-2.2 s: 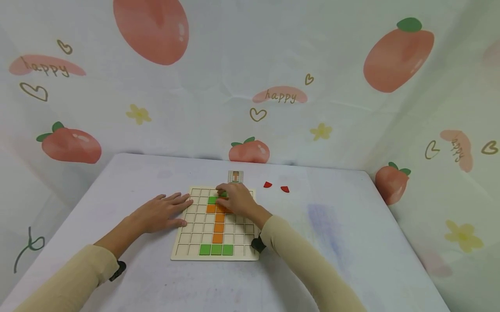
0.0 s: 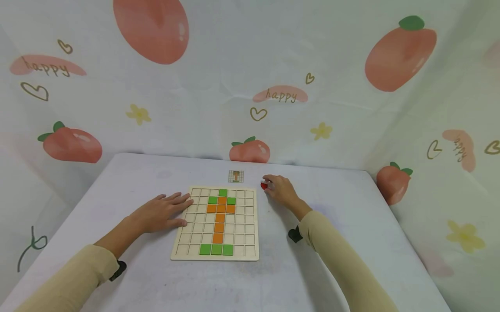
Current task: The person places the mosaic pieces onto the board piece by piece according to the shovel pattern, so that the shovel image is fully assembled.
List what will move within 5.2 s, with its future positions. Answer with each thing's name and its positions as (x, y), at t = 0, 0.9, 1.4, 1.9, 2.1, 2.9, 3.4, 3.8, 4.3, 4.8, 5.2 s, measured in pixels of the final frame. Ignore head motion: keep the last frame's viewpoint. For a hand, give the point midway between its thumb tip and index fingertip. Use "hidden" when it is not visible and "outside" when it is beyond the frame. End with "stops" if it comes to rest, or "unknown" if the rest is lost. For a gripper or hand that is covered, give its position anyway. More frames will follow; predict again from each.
red quarter-circle mosaic piece: (264, 186) (264, 187) (262, 186) (248, 183) (238, 184) (216, 191) stops
right hand: (262, 185) (261, 185) (259, 185) (244, 182) (234, 183) (212, 189) (210, 189) (211, 189) (213, 189) (253, 185) (280, 185)

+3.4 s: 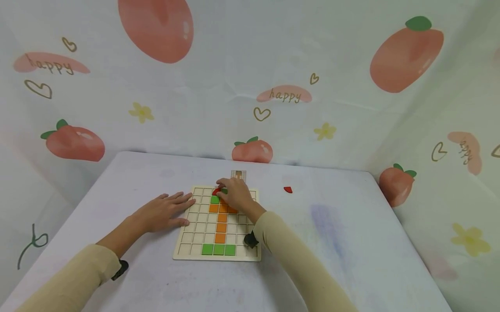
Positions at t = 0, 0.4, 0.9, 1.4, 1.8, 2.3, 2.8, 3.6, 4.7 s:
right hand: (213, 189) (213, 189) (216, 189) (256, 185) (283, 186) (291, 189) (289, 190) (287, 189) (283, 191)

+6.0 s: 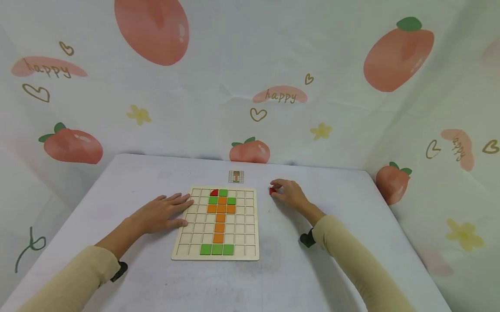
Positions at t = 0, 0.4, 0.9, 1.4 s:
red quarter-circle mosaic piece: (273, 190) (257, 189) (245, 190) (236, 190)
right hand: (269, 190) (253, 189) (240, 189) (232, 190)

